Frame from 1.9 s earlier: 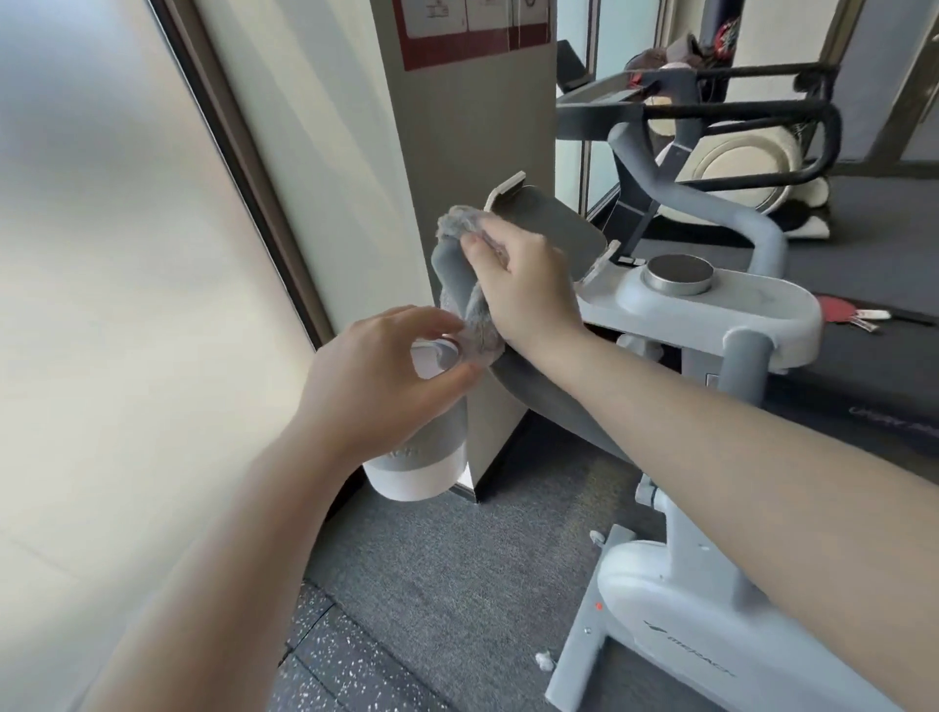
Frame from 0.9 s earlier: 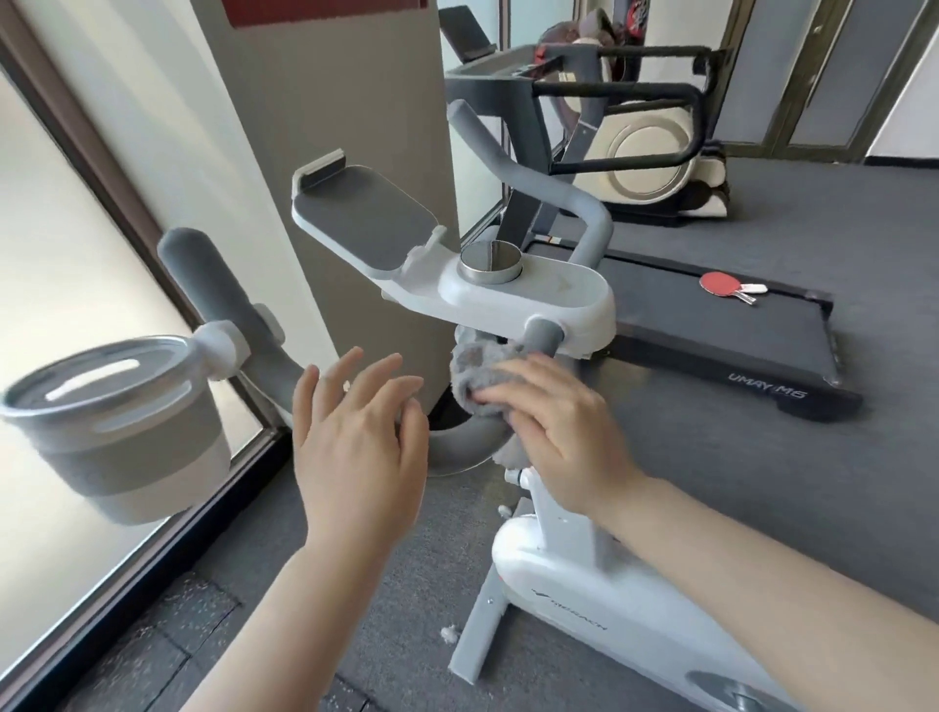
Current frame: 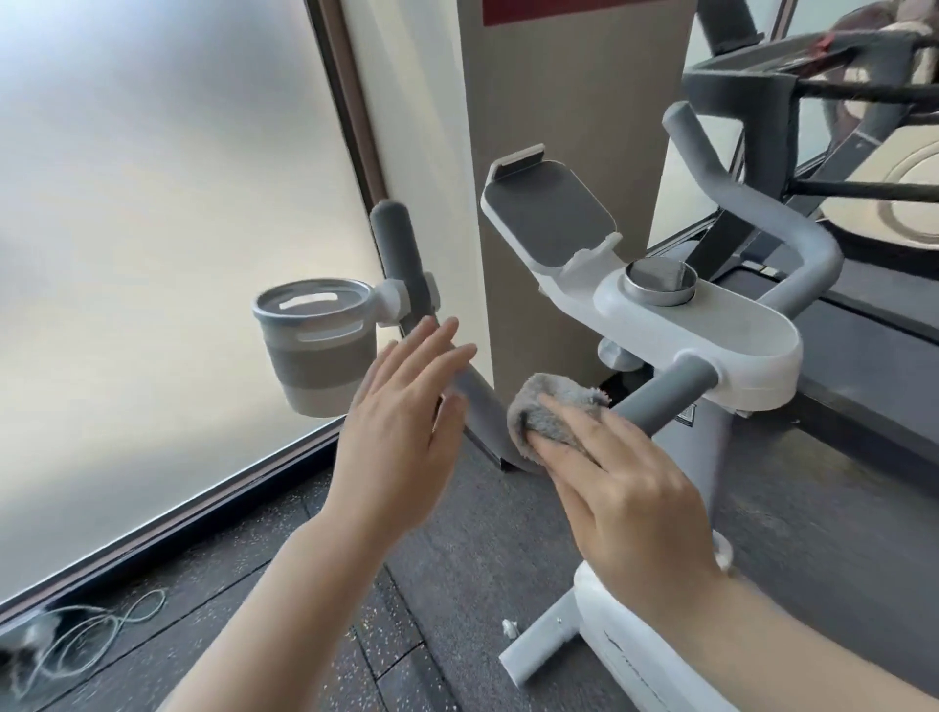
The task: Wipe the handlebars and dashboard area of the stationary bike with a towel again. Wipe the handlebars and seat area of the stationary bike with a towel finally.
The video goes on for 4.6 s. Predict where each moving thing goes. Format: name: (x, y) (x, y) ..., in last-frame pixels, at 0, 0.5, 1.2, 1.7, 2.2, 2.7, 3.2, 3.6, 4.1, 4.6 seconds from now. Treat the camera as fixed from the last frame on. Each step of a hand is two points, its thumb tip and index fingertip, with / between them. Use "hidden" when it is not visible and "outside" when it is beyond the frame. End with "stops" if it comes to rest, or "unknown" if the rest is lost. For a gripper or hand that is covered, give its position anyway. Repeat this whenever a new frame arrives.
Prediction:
gray towel: (550, 414) (446, 335) (331, 366) (431, 295) (538, 443) (658, 357) (627, 383) (666, 485) outside hidden
left hand: (451, 383)/(471, 340) (326, 314)/(360, 287) (314, 264)/(362, 292) (356, 298)/(383, 282) (523, 382)/(549, 382) (542, 401)/(547, 384) (518, 392)/(523, 367) (597, 532)/(573, 439) outside unknown
right hand: (566, 456)/(537, 424) (462, 379)/(430, 351) (322, 381)/(309, 361) (431, 359)/(418, 315) (544, 441)/(538, 421) (660, 379)/(647, 371) (629, 408)/(609, 393) (687, 533)/(635, 482) outside unknown

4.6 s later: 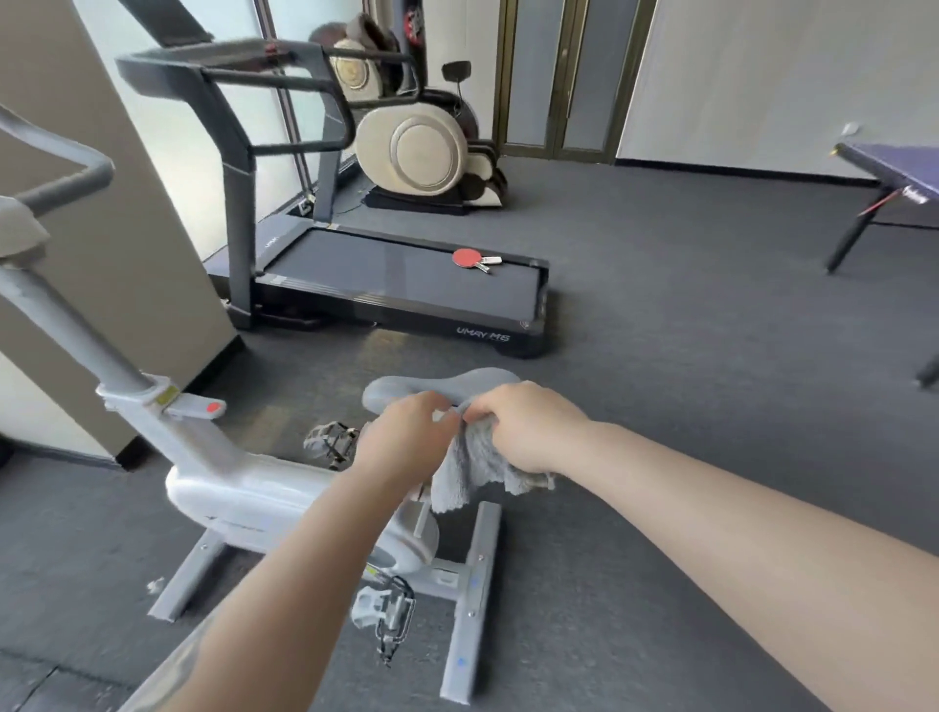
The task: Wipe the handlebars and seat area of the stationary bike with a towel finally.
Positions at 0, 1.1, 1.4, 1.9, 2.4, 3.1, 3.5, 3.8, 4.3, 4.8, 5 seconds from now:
gray towel: (477, 462) (540, 232) (493, 197) (337, 189) (151, 129) (42, 167) (34, 174) (46, 169) (97, 155) (34, 117) (57, 132)
left hand: (453, 408)/(450, 398) (509, 219)/(503, 223) (457, 202)/(450, 207) (304, 207)/(297, 216) (144, 183)/(127, 191) (9, 194)/outside (4, 198)/outside (9, 194)/outside (62, 168)/(45, 172) (85, 142)/(58, 157) (84, 147)/(72, 171)
right hand: (504, 417)/(451, 409) (551, 212)/(523, 221) (495, 183)/(476, 192) (337, 172)/(315, 182) (127, 96)/(107, 75) (83, 193)/(28, 169) (41, 174)/(1, 188) (72, 170)/(34, 188) (106, 158)/(87, 162) (33, 112)/(17, 116) (69, 138)/(54, 139)

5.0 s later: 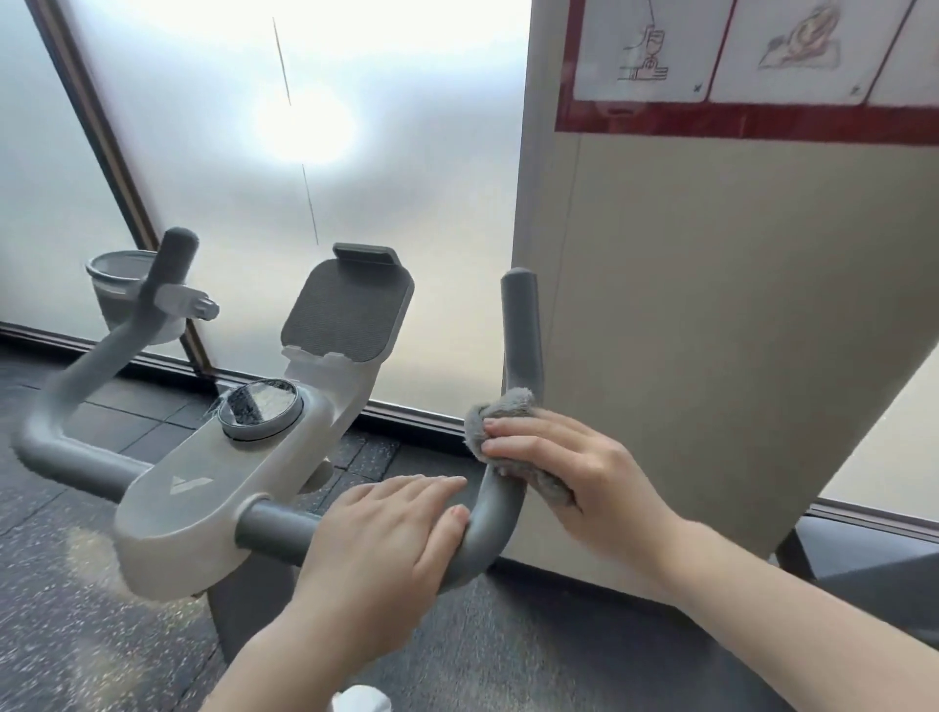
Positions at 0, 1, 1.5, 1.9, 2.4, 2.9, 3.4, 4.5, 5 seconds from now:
gray towel: (511, 437) (544, 315) (520, 415) (488, 486) (512, 441) (530, 491) (519, 493) (381, 544) (385, 571)
left hand: (460, 512)/(473, 491) (459, 511)/(468, 494) (456, 506)/(468, 496) (452, 510)/(441, 538) (422, 510)/(446, 492) (428, 513)/(446, 508) (436, 511)/(448, 487) (344, 534)/(389, 474) (306, 512)/(340, 470)
right hand: (514, 457)/(485, 447) (523, 283)/(506, 287) (511, 434)/(509, 381) (487, 507)/(469, 457) (511, 451)/(501, 419) (494, 495)/(516, 466) (528, 453)/(488, 458) (388, 570)/(367, 520) (392, 613)/(376, 554)

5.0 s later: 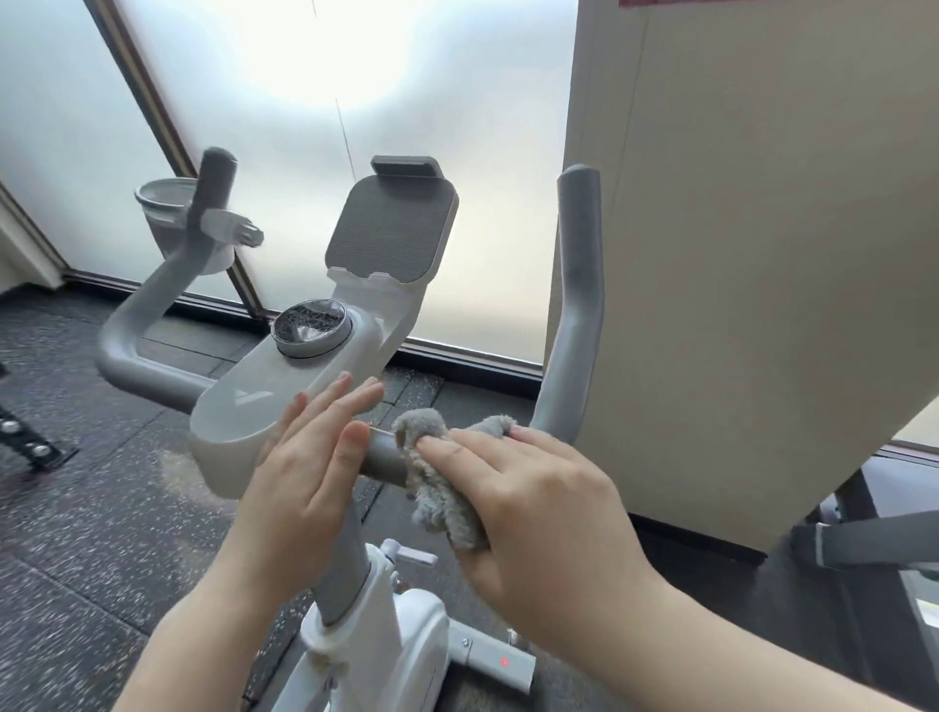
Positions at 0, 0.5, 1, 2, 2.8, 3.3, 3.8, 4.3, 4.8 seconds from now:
gray towel: (440, 477) (368, 433) (551, 358) (541, 359) (576, 256) (612, 194) (609, 252) (507, 450) (359, 467)
left hand: (360, 419)/(391, 383) (277, 395)/(342, 354) (457, 416)/(478, 386) (515, 414)/(511, 420) (528, 415)/(522, 395) (530, 418)/(529, 402) (528, 416)/(524, 401) (478, 420)/(496, 389) (334, 480)/(322, 396)
right hand: (449, 514)/(431, 462) (371, 460)/(355, 403) (551, 377)/(539, 328) (548, 356)/(529, 337) (576, 278)/(584, 219) (617, 178)/(600, 187) (601, 251)/(577, 265) (516, 473)/(497, 410) (402, 506)/(364, 441)

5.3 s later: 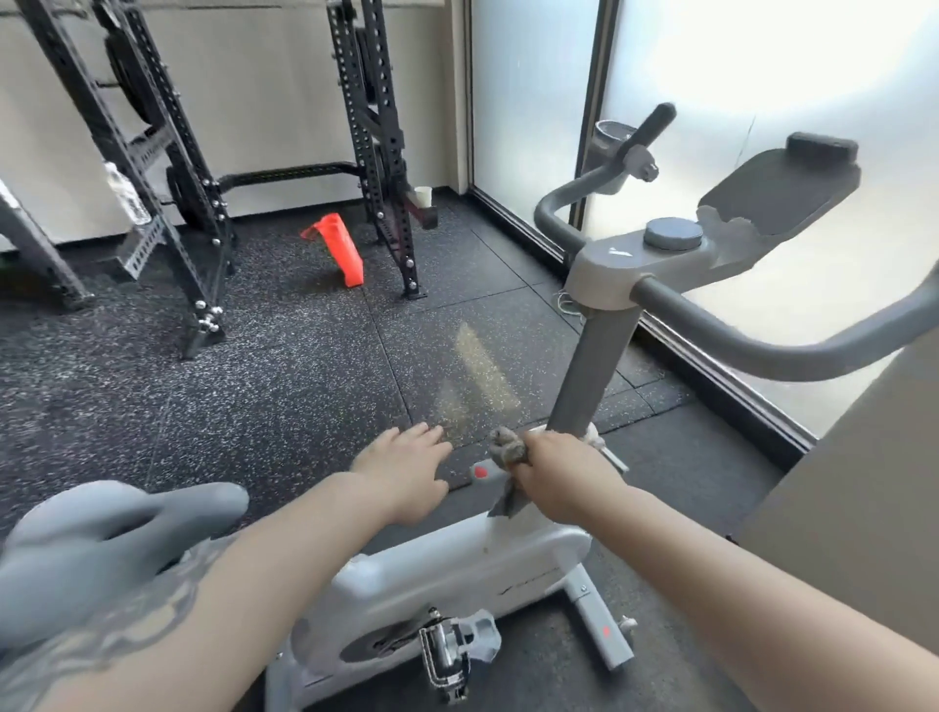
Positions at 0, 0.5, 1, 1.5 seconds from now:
gray towel: (511, 455) (201, 614) (116, 513) (80, 447)
left hand: (447, 474)/(453, 431) (68, 684)/(115, 606) (97, 490)/(119, 495) (63, 452)/(71, 431)
right hand: (514, 457)/(524, 466) (210, 607)/(228, 620) (87, 561)/(105, 479) (124, 421)/(137, 401)

